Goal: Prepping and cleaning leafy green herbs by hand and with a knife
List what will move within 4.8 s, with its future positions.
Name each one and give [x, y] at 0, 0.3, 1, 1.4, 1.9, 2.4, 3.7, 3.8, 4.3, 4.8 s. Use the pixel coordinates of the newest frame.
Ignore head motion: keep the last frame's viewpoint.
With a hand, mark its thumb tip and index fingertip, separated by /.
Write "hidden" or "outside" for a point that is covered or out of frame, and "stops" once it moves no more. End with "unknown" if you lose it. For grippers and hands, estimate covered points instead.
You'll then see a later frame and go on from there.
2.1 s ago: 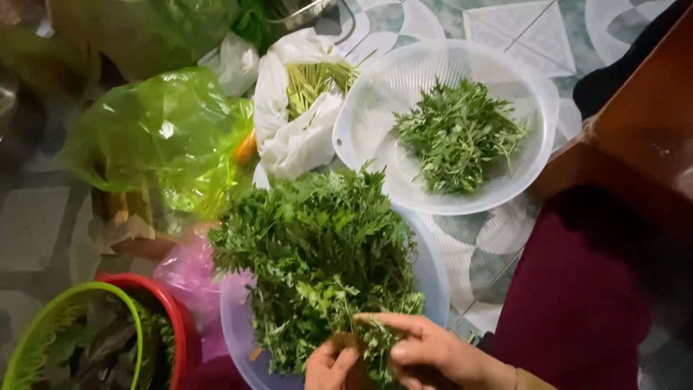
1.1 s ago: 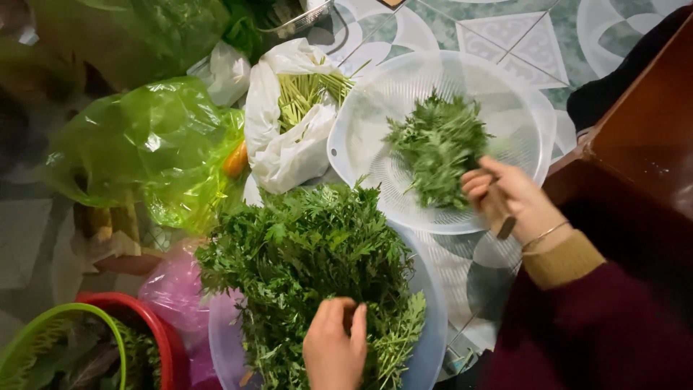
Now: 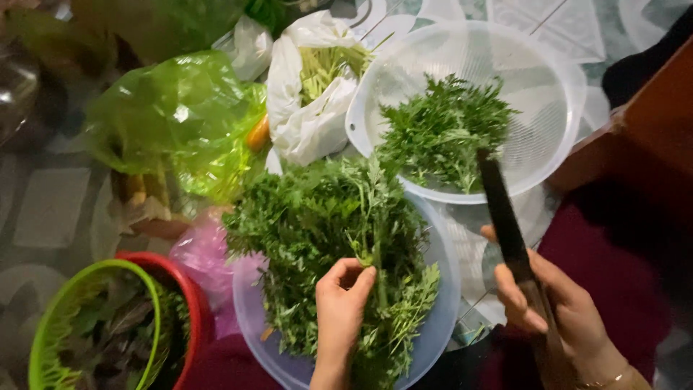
dark-bladed knife with wooden handle: [520, 269] [428, 302] [437, 293] [452, 284] [470, 273] [438, 273] [425, 347] [422, 341] [418, 312] [496, 202]
leafy green herb sprig: [374, 211] [388, 238] [411, 265] [390, 288] [374, 283] [373, 292] [384, 280] [384, 280] [437, 263] [489, 134]
left hand: [371, 273]/[371, 271] [383, 309]/[381, 307] [360, 330]/[360, 324] [363, 326]/[361, 322] [355, 324]/[352, 317] [359, 326]/[356, 319] [350, 319]/[354, 315] [351, 319]/[355, 313] [360, 320]/[359, 314] [389, 326]/[380, 320]
right hand: [530, 257]/[486, 232] [450, 325]/[403, 278] [441, 304]/[405, 265] [446, 235]/[420, 212] [472, 253]/[428, 250] [424, 266]/[400, 240] [422, 348]/[387, 314] [419, 341]/[387, 313] [419, 316]/[391, 282] [499, 175]/[457, 177]

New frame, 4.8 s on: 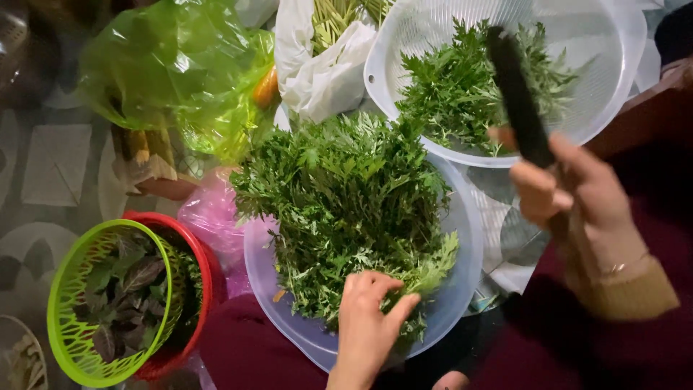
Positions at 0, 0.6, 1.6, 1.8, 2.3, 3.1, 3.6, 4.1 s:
dark-bladed knife with wooden handle: [541, 163] [534, 224] [441, 279] [439, 281] [495, 141] [486, 263] [451, 274] [430, 259]
leafy green herb sprig: hidden [391, 176] [427, 228] [433, 230] [533, 92] hidden hidden hidden
leafy green herb sprig: hidden hidden hidden hidden hidden [402, 203] [406, 206] [446, 212]
left hand: [410, 293]/[400, 287] [397, 222]/[389, 228] [382, 283]/[396, 281] [382, 275]/[391, 278] [423, 277]/[416, 272] [379, 233]/[387, 229] [393, 273]/[390, 257] [392, 274]/[395, 259]
right hand: [549, 131]/[497, 134] [543, 202]/[483, 192] [441, 282]/[403, 249] [439, 289]/[433, 287] [510, 144]/[488, 133] [497, 267]/[441, 241] [445, 283]/[408, 237] [443, 279]/[448, 284]

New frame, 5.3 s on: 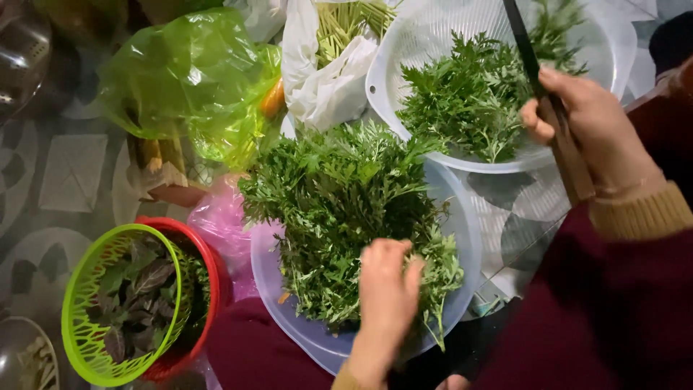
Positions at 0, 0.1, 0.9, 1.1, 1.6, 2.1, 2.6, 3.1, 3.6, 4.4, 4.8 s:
dark-bladed knife with wooden handle: [544, 97] [547, 125] [520, 232] [508, 241] [475, 262] [474, 262] [448, 281] [443, 307] [445, 300] [519, 152] [445, 285]
large silvery green herb sprig: hidden hidden [362, 179] [361, 180] [348, 206] [381, 241] [392, 244] [403, 248] [405, 238] [403, 200] [405, 195]
left hand: [416, 259]/[410, 243] [383, 222]/[375, 220] [325, 232]/[319, 220] [308, 243]/[306, 232] [287, 266]/[296, 259] [312, 260]/[328, 246] [354, 272]/[346, 261] [371, 280]/[371, 276] [350, 276]/[349, 273] [379, 282]/[368, 278] [382, 285]/[374, 276]
right hand: [548, 73]/[537, 95] [554, 98]/[532, 117] [523, 217]/[475, 201] [508, 224]/[460, 209] [481, 258]/[432, 243] [484, 256]/[433, 243] [449, 278]/[413, 274] [446, 311]/[405, 284] [430, 298]/[402, 265] [525, 141]/[475, 138] [437, 291]/[408, 254]

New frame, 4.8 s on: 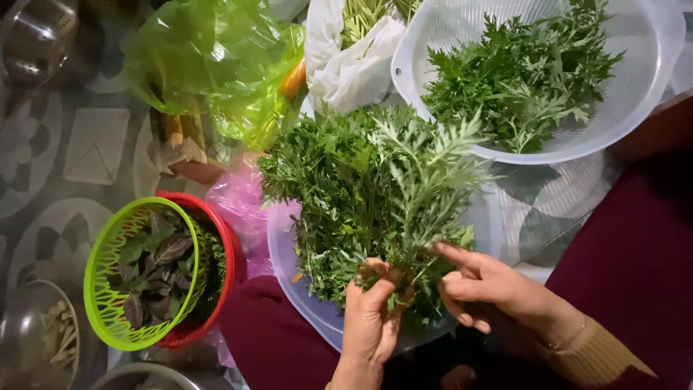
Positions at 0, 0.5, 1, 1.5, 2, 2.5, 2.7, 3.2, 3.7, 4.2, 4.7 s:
dark-bladed knife with wooden handle: [460, 282] [440, 258] [447, 245] [454, 232] [474, 238] [536, 128] [565, 77] [488, 234] [469, 260] [577, 108] [492, 214]
large silvery green herb sprig: [422, 190] [418, 192] [416, 172] [444, 177] [477, 177] [498, 154] [582, 34] hidden hidden hidden hidden
leafy green herb sprig: hidden hidden hidden hidden hidden hidden hidden [426, 165] [473, 199] hidden hidden
left hand: [394, 280]/[387, 270] [407, 271]/[401, 262] [410, 269]/[401, 271] [411, 275]/[399, 267] [412, 285]/[402, 284] [402, 302]/[401, 289] [410, 297]/[391, 260] [401, 218]/[397, 216] [414, 246]/[412, 237] [401, 232]/[400, 236] [361, 218]/[358, 216]
right hand: [452, 287]/[422, 249] [453, 275]/[433, 227] [490, 230]/[454, 219] [468, 251]/[440, 208] [492, 237]/[440, 220] [482, 193]/[462, 202] [566, 42]/[516, 69] [491, 233]/[445, 207] [463, 259]/[432, 230] [580, 74]/[531, 74] [500, 201]/[444, 201]

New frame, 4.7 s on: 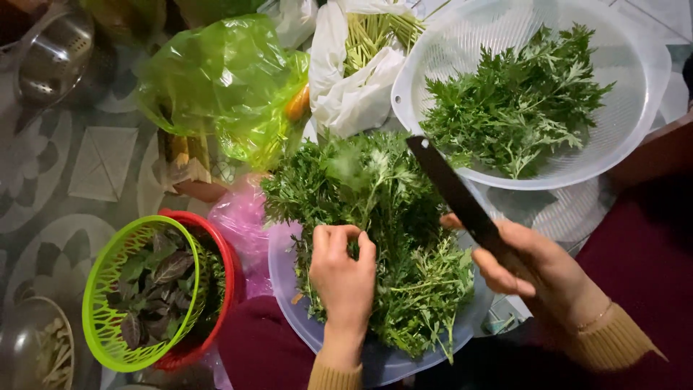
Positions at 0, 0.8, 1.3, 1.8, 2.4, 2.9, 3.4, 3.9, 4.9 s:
dark-bladed knife with wooden handle: [489, 236] [443, 258] [520, 141] [436, 292] [438, 267] [425, 303] [553, 151] [459, 267] [479, 208]
leafy green herb sprig: [374, 184] [421, 231] [377, 261] [375, 255] [383, 254] [408, 254] hidden hidden hidden
leafy green herb sprig: hidden hidden hidden hidden hidden hidden hidden [370, 209] [366, 253]
left hand: [363, 237]/[360, 235] [383, 254]/[384, 249] [373, 287]/[375, 284] [372, 282]/[367, 278] [383, 274]/[383, 270] [379, 287]/[379, 278] [403, 297]/[388, 300] [370, 251]/[367, 252] [353, 271]/[360, 268]
right hand: [497, 224]/[444, 223] [421, 245]/[399, 219] [515, 113]/[476, 125] [413, 269]/[389, 248] [438, 255]/[401, 243] [414, 303]/[390, 267] [553, 126]/[494, 124] [448, 261]/[407, 237] [488, 199]/[444, 195]

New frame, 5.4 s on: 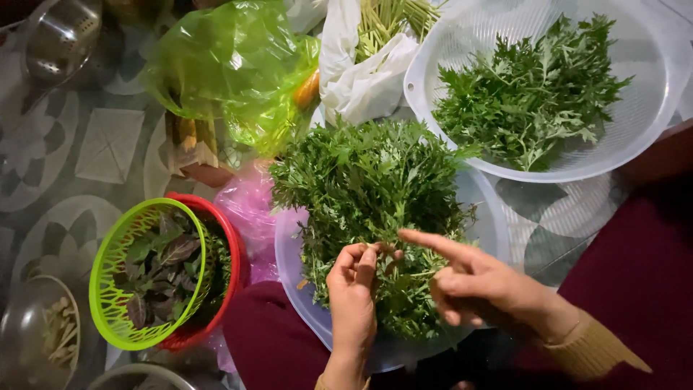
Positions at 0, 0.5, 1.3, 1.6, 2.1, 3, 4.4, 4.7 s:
dark-bladed knife with wooden handle: [455, 284] [446, 297] [461, 253] [461, 254] [462, 282] [532, 212] [481, 254] [510, 217]
leafy green herb sprig: [388, 230] [390, 241] [421, 248] [421, 249] [425, 224] hidden hidden hidden
leafy green herb sprig: hidden hidden hidden hidden hidden [396, 185] [482, 203] [522, 169]
left hand: [369, 252]/[379, 251] [364, 251]/[371, 245] [422, 260]/[418, 249] [423, 262]/[415, 244] [405, 255]/[413, 254] [386, 228]/[393, 221] [410, 262]/[412, 241] [410, 238]/[412, 237]
right hand: [440, 280]/[405, 230] [443, 287]/[412, 254] [477, 254]/[444, 234] [475, 254]/[446, 235] [460, 274]/[432, 232] [539, 194]/[478, 184] [463, 235]/[433, 215] [495, 197]/[475, 187]

